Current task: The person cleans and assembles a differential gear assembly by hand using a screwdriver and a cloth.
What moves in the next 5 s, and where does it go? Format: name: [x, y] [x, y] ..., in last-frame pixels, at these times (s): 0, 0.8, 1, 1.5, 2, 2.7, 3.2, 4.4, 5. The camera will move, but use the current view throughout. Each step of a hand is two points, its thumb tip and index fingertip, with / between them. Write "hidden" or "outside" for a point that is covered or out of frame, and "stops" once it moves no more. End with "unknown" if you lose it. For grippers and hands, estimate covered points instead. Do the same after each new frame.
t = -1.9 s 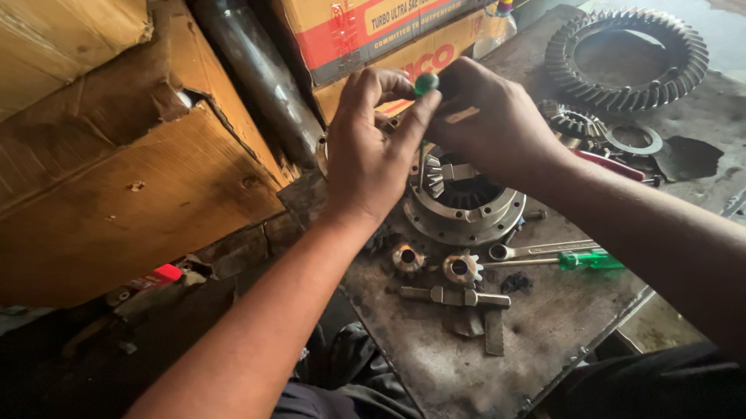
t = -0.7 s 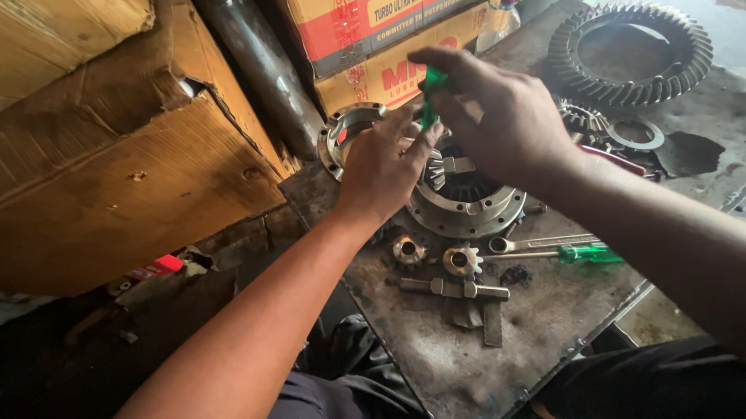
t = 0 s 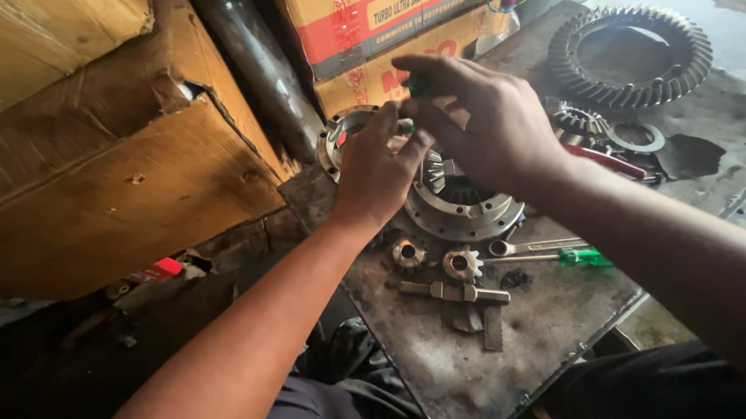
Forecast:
green-handled screwdriver: [416, 128] [422, 124] [421, 127] [423, 125] [416, 134] [422, 128] [421, 129] [483, 69] [504, 73]
left hand: [429, 130]/[421, 113] [438, 127]/[429, 115] [436, 129]/[426, 115] [436, 131]/[420, 127] [439, 136]/[432, 119] [435, 134]/[425, 126] [435, 133]/[421, 117] [410, 166]/[411, 161] [397, 174]/[387, 175]
right hand: [415, 99]/[406, 60] [421, 90]/[429, 48] [415, 99]/[430, 54] [424, 97]/[430, 57] [418, 113]/[411, 70] [421, 103]/[425, 54] [417, 107]/[421, 61] [518, 11]/outside [552, 6]/[564, 3]

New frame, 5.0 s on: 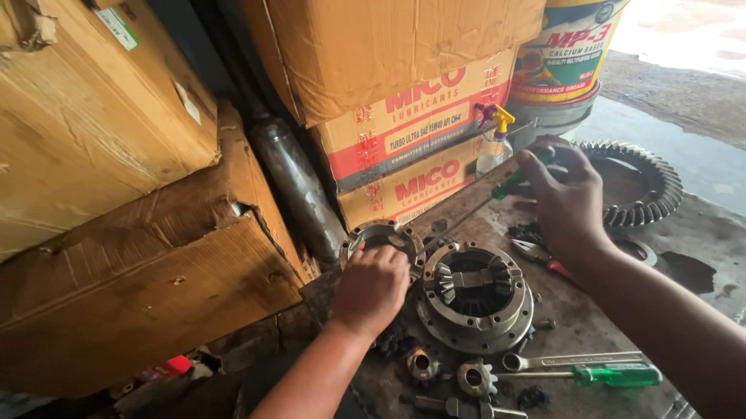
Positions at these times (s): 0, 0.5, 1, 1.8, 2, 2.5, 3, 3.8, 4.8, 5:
green-handled screwdriver: [492, 197] [456, 222] [442, 222] [419, 225] [421, 225] [425, 219] [423, 220] [419, 222] [441, 226] [450, 229]
dark greasy cloth: [392, 340] [392, 340] [391, 325] [409, 317] [411, 319] [404, 337] stops
left hand: [407, 272]/[398, 272] [365, 263]/[354, 256] [390, 327]/[383, 309] [401, 315]/[398, 300] [409, 310]/[396, 306] [423, 255]/[419, 236] [430, 232]/[430, 236] [426, 252]/[422, 252] [417, 282]/[417, 275] [417, 281]/[417, 275]
right hand: [523, 155]/[532, 150] [461, 191]/[474, 170] [443, 203]/[449, 158] [414, 208]/[416, 168] [416, 203]/[413, 164] [420, 192]/[417, 159] [416, 194]/[409, 156] [408, 201]/[403, 153] [433, 218]/[439, 224] [441, 216]/[434, 223]

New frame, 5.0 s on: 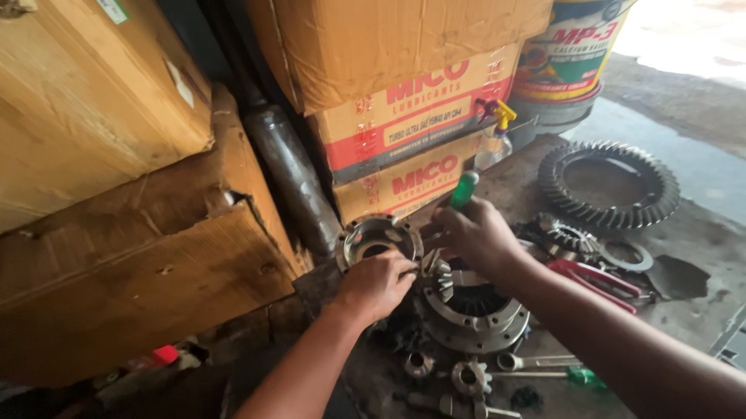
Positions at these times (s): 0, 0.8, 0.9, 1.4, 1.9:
green-handled screwdriver: [450, 223] [433, 226] [437, 224] [473, 202] [442, 225]
right hand: [442, 211]/[434, 217] [422, 226]/[436, 244] [424, 229]/[431, 248] [456, 204]/[448, 227] [429, 233]/[447, 251]

